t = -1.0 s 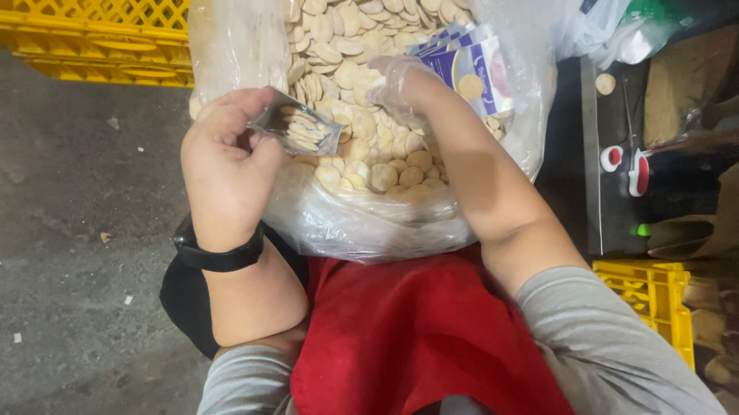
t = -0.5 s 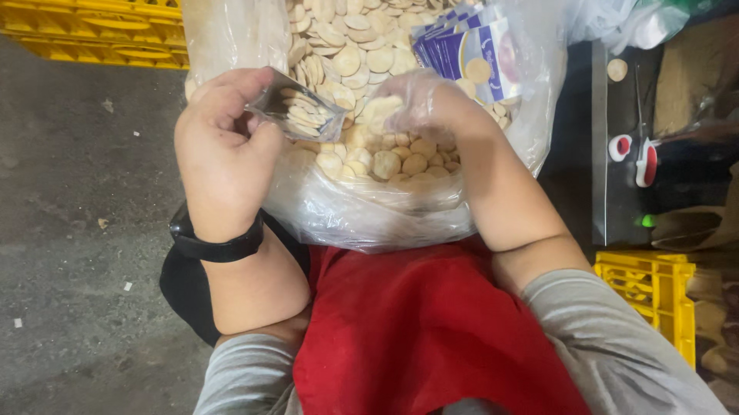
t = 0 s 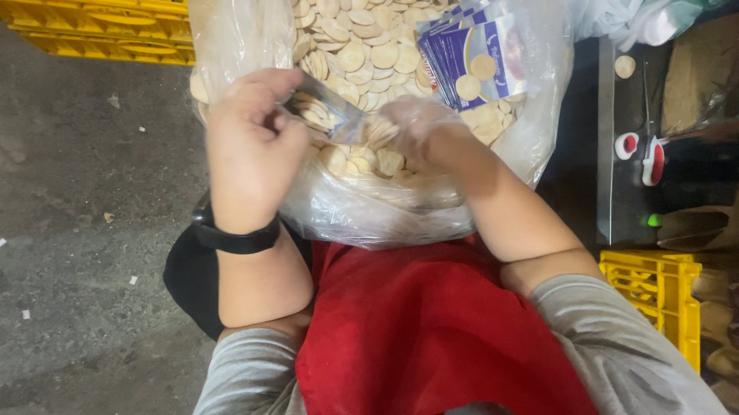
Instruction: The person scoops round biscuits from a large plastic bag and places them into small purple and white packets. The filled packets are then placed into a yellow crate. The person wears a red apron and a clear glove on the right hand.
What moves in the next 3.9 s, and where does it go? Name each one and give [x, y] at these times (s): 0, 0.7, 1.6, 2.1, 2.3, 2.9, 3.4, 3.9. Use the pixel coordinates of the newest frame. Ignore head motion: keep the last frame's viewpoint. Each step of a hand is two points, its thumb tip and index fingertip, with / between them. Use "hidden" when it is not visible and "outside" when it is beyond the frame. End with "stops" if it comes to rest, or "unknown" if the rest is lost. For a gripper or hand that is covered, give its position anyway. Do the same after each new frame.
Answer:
purple and white biscuit packet: [324, 113] [375, 147] [370, 82] [419, 105] [419, 134] [702, 384] [708, 359] hidden
left hand: [286, 121]/[296, 78] [358, 127]/[359, 102] [323, 69]/[284, 31] [417, 141]/[412, 83] [419, 168]/[420, 107] [368, 99]/[339, 44] [306, 89]/[277, 50] [282, 109]/[256, 71]
right hand: [387, 148]/[383, 115] [388, 146]/[394, 114] [396, 103]/[393, 96] [459, 136]/[463, 119] [466, 160]/[483, 167] [708, 397]/[730, 409] [656, 379]/[672, 386] [700, 314]/[694, 292]

